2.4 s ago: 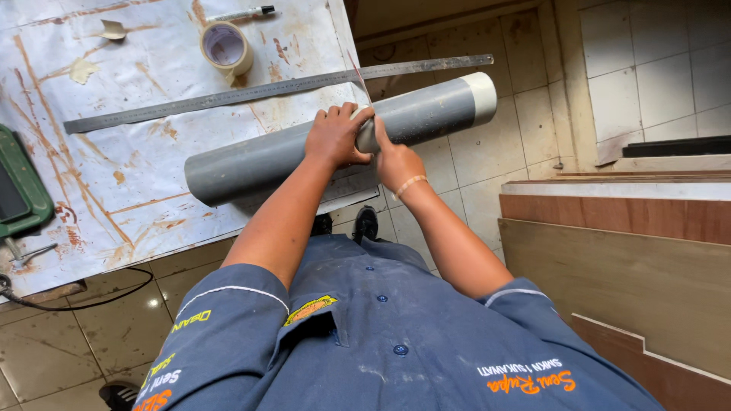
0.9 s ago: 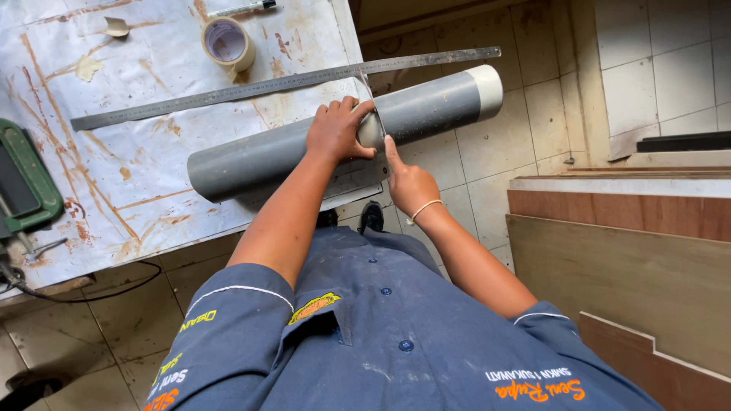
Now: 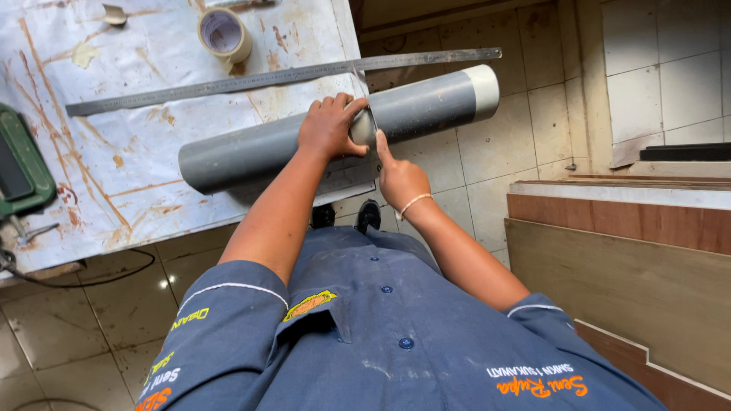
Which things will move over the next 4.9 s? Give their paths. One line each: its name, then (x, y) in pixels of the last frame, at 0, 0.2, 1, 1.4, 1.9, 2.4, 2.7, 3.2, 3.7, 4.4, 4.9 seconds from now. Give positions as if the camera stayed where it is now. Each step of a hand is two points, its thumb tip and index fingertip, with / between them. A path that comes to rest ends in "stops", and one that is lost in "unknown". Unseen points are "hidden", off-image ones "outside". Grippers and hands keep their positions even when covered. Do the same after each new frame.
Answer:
thin reddish hacksaw blade: (372, 115) (365, 87) (359, 85) (363, 98) (365, 79) (366, 91) (362, 84) (364, 80) (370, 97) (370, 95) (366, 83)
left hand: (363, 149)/(364, 105) (363, 151)/(365, 106) (362, 150)/(364, 104) (365, 153)/(362, 106) (367, 151)/(362, 104) (366, 150)/(364, 105) (366, 149)/(362, 104) (368, 149)/(364, 104) (364, 151)/(365, 102) (366, 151)/(367, 101) (362, 149)/(377, 98)
right hand: (387, 170)/(378, 134) (375, 144)/(369, 107) (374, 146)/(368, 110) (375, 155)/(368, 119) (370, 137)/(368, 102) (376, 148)/(370, 112) (371, 142)/(367, 103) (371, 137)/(369, 100) (384, 155)/(378, 115) (383, 153)/(378, 114) (380, 142)/(377, 104)

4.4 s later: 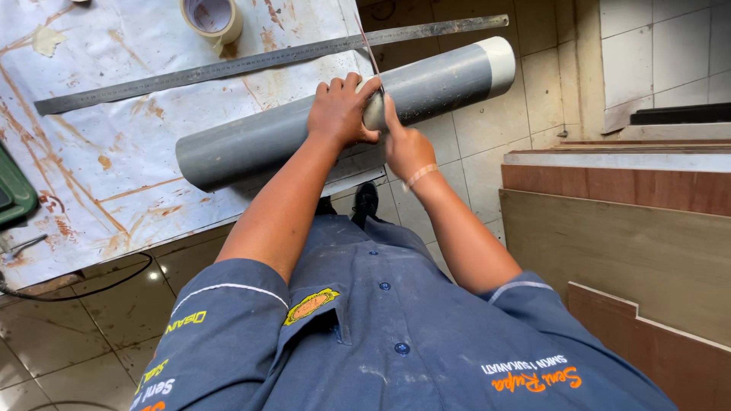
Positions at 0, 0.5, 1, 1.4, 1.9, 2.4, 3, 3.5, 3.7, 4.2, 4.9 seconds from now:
thin reddish hacksaw blade: (378, 78) (372, 64) (375, 78) (379, 82) (379, 77) (380, 89) (387, 110) (382, 94) (378, 78) (377, 76) (382, 85)
left hand: (374, 138)/(375, 84) (371, 136)/(386, 81) (375, 141)/(386, 87) (375, 140)/(385, 86) (378, 139)/(367, 60) (379, 139)/(369, 60) (376, 142)/(378, 68) (377, 142)/(382, 69) (377, 140)/(378, 63) (372, 139)/(388, 87) (376, 139)/(363, 62)
right hand: (393, 139)/(387, 98) (390, 128)/(384, 87) (397, 135)/(387, 119) (396, 117)/(394, 143) (390, 110)/(390, 142) (396, 124)/(400, 155) (401, 148)/(405, 178) (396, 133)/(405, 163) (394, 116)/(390, 148) (392, 119)/(391, 136) (398, 150)/(392, 111)

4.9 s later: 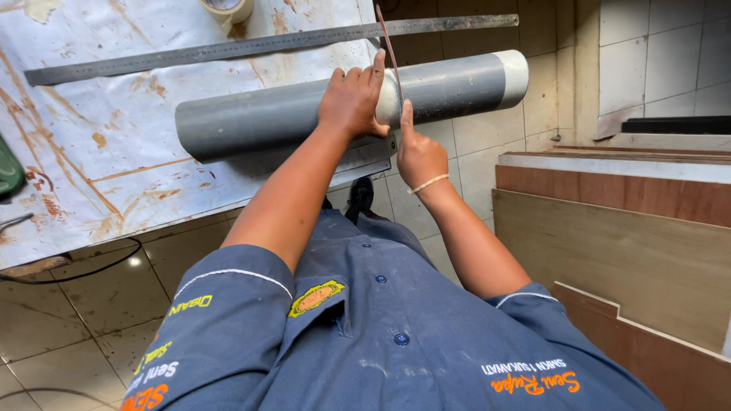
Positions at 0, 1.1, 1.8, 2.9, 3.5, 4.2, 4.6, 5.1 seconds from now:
thin reddish hacksaw blade: (397, 78) (399, 76) (392, 57) (398, 90) (394, 67) (402, 94) (401, 96) (401, 101)
left hand: (388, 132)/(380, 53) (385, 135)/(383, 64) stops
right hand: (409, 145)/(406, 105) (410, 145)/(407, 101) (401, 120)/(398, 81) (413, 153)/(408, 112) (403, 132)/(403, 88) (415, 157)/(409, 117) (414, 158)/(407, 116) (414, 165)/(409, 126)

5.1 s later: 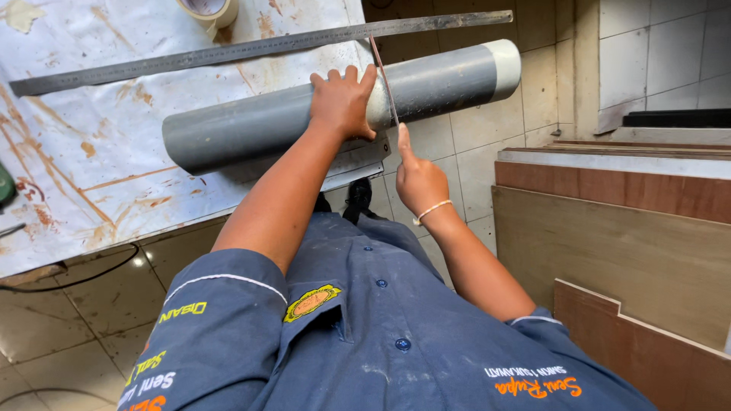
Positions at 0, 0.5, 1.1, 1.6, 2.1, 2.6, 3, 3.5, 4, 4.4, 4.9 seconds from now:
thin reddish hacksaw blade: (392, 103) (392, 88) (383, 60) (388, 81) (393, 92) (396, 100) (392, 103) (393, 91) (383, 66) (391, 93) (387, 79)
right hand: (407, 168)/(401, 128) (406, 150)/(400, 107) (394, 124)/(392, 79) (404, 149)/(397, 107) (407, 161)/(402, 121) (410, 162)/(404, 122) (407, 167)/(401, 126) (404, 152)/(399, 111) (398, 133)/(395, 89) (404, 157)/(398, 115) (401, 143)/(396, 99)

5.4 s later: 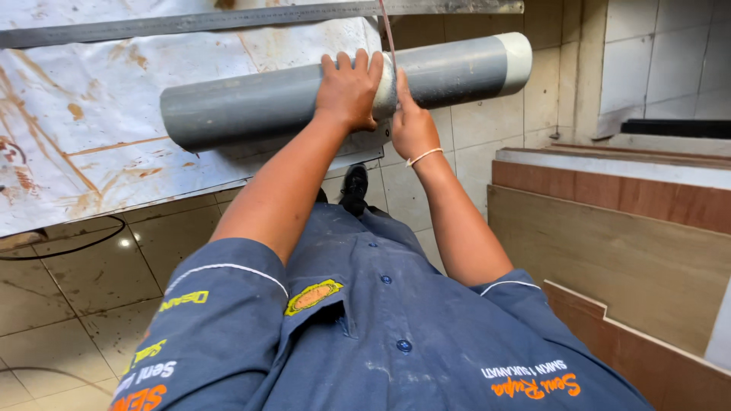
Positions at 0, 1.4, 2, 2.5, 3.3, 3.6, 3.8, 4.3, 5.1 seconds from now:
gray PVC pipe with tape bands: (346, 91) (350, 96) (349, 93) (351, 89) (349, 72) stops
thin reddish hacksaw blade: (393, 53) (393, 68) (393, 54) (397, 54) (397, 43) (397, 60) (397, 29) (397, 38) (393, 21)
left hand: (373, 127)/(375, 52) (373, 130)/(400, 76) (378, 123)/(383, 48) (366, 125)/(378, 56) (372, 110)/(380, 34) stops
right hand: (403, 114)/(401, 70) (408, 125)/(406, 125) (403, 121)/(398, 80) (404, 126)/(401, 82) (400, 112)/(400, 67) (402, 130)/(400, 85) (401, 100)/(400, 50) (400, 112)/(402, 65) (396, 94)/(395, 47)

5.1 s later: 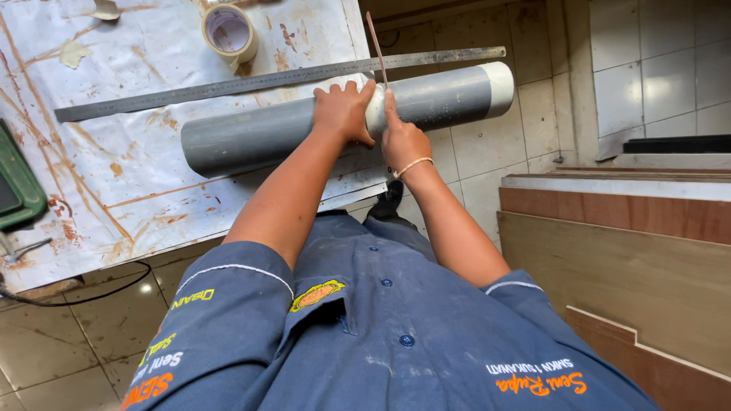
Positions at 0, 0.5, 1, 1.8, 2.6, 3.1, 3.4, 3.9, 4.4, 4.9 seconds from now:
thin reddish hacksaw blade: (384, 73) (389, 93) (394, 113) (393, 115) (385, 94) (394, 112) (382, 75) (384, 90) (383, 94) (385, 101)
right hand: (392, 133)/(388, 94) (400, 153)/(395, 112) (408, 174)/(400, 133) (407, 175)/(397, 134) (403, 154)/(394, 113) (408, 173)/(400, 131) (392, 130)/(390, 90) (398, 148)/(391, 104) (397, 152)/(391, 113) (396, 154)/(391, 118)

